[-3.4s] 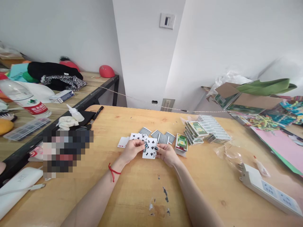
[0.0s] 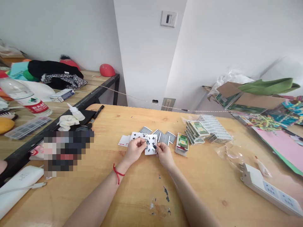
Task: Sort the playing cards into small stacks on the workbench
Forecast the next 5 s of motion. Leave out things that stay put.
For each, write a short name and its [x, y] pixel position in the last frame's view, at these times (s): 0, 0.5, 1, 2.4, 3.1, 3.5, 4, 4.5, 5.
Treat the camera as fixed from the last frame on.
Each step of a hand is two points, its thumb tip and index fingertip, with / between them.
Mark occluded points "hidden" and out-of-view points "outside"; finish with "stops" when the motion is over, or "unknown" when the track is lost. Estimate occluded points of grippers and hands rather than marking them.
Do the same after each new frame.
left hand: [148, 143]/[146, 146] [151, 144]/[151, 143] [148, 140]/[149, 140] [150, 144]/[150, 138] [149, 142]/[149, 141] [150, 144]/[150, 148] [149, 143]/[150, 147] [150, 143]/[150, 142] [151, 144]/[150, 142]
right hand: [154, 146]/[157, 148] [158, 144]/[157, 142] [156, 146]/[156, 144] [157, 145]/[156, 148] [153, 147]/[155, 148] [156, 144]/[158, 146] [155, 144]/[157, 146] [158, 143]/[156, 143] [159, 144]/[161, 145]

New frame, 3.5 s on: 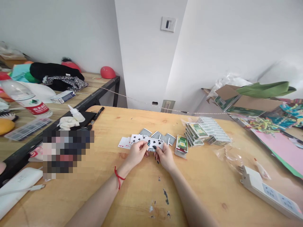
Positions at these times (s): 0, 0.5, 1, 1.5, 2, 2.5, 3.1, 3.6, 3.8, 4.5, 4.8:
left hand: [150, 145]/[150, 149] [149, 145]/[150, 149] [149, 145]/[150, 143] [151, 145]/[149, 144] [150, 145]/[149, 144] [148, 145]/[148, 145] [147, 145]/[147, 144] [148, 146]/[151, 146] [148, 147]/[151, 147] [154, 151]/[158, 148] [151, 148]/[155, 141]
right hand: [155, 146]/[158, 148] [155, 146]/[157, 148] [158, 144]/[156, 145] [158, 146]/[160, 146] [161, 144]/[162, 143] [157, 145]/[158, 141] [156, 147]/[157, 146] [158, 147]/[161, 141] [155, 148]/[159, 138] [158, 146]/[158, 145] [159, 145]/[159, 142]

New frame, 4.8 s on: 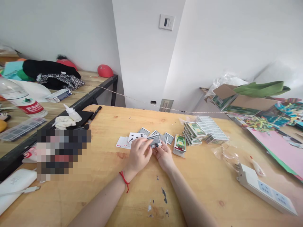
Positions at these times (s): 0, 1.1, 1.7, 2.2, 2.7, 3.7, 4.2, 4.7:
six of spades playing card: [154, 141] [149, 146] [150, 146] [151, 146] [151, 146] [150, 151] stops
left hand: [150, 147]/[153, 140] [144, 142]/[145, 144] [144, 143]/[145, 145] [144, 144]/[147, 145] [144, 142]/[148, 145] [146, 151]/[149, 149] [147, 149]/[151, 147] [147, 146]/[148, 146]
right hand: [157, 144]/[157, 141] [154, 145]/[153, 146] [153, 146]/[154, 148] [154, 147]/[154, 149] [158, 144]/[157, 146] [154, 148]/[153, 150] stops

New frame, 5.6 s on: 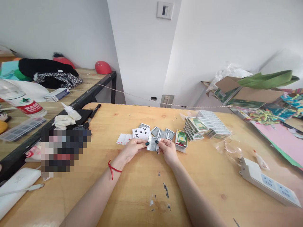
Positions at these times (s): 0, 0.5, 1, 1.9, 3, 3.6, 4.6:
six of spades playing card: [152, 144] [153, 143] [153, 143] [151, 145] [145, 151] [147, 150] [148, 148]
left hand: [149, 144]/[152, 143] [150, 142]/[149, 144] [150, 145]/[151, 144] [147, 140]/[145, 147] [149, 152]/[152, 137] [147, 149]/[154, 141] [146, 146]/[153, 139]
right hand: [158, 142]/[158, 144] [158, 141]/[158, 142] [159, 141]/[159, 142] [155, 143]/[154, 145] [147, 159]/[144, 142] [144, 158]/[146, 142] [153, 150]/[154, 135]

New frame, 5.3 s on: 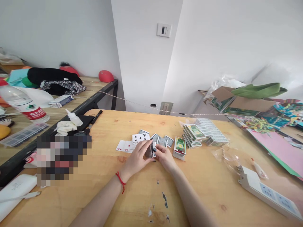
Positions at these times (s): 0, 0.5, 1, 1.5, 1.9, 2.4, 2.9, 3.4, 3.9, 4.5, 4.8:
left hand: [154, 159]/[153, 141] [153, 157]/[153, 143] [158, 162]/[158, 146] [153, 156]/[157, 148] [154, 164]/[157, 145] [152, 161]/[156, 146] [149, 160]/[155, 147] stops
right hand: [155, 150]/[151, 146] [151, 154]/[149, 147] [150, 156]/[150, 151] [153, 151]/[148, 154] [155, 147]/[151, 150] [156, 149]/[150, 150] [156, 148]/[151, 151] [156, 148]/[151, 149] [154, 149]/[152, 150] [154, 149]/[150, 149] [153, 148]/[151, 148]

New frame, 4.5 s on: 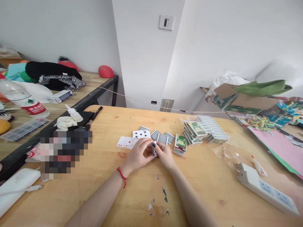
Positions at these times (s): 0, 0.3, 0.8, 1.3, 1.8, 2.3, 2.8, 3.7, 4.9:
six of spades playing card: [154, 149] [154, 149] [153, 148] [157, 146] [152, 143] [157, 142] [155, 145] [153, 148] [153, 148]
left hand: [152, 153]/[155, 142] [152, 153]/[154, 141] [152, 153]/[154, 141] [153, 149]/[156, 142] [145, 143]/[147, 142] [151, 151]/[153, 152] [152, 151]/[153, 143] [151, 154]/[152, 141] [151, 155]/[155, 141]
right hand: [154, 145]/[151, 145] [153, 145]/[151, 144] [153, 146]/[149, 144] [156, 144]/[156, 142] [158, 143]/[158, 136] [156, 148]/[160, 135] [154, 153]/[157, 138] [155, 155]/[156, 142] [156, 156]/[157, 143]

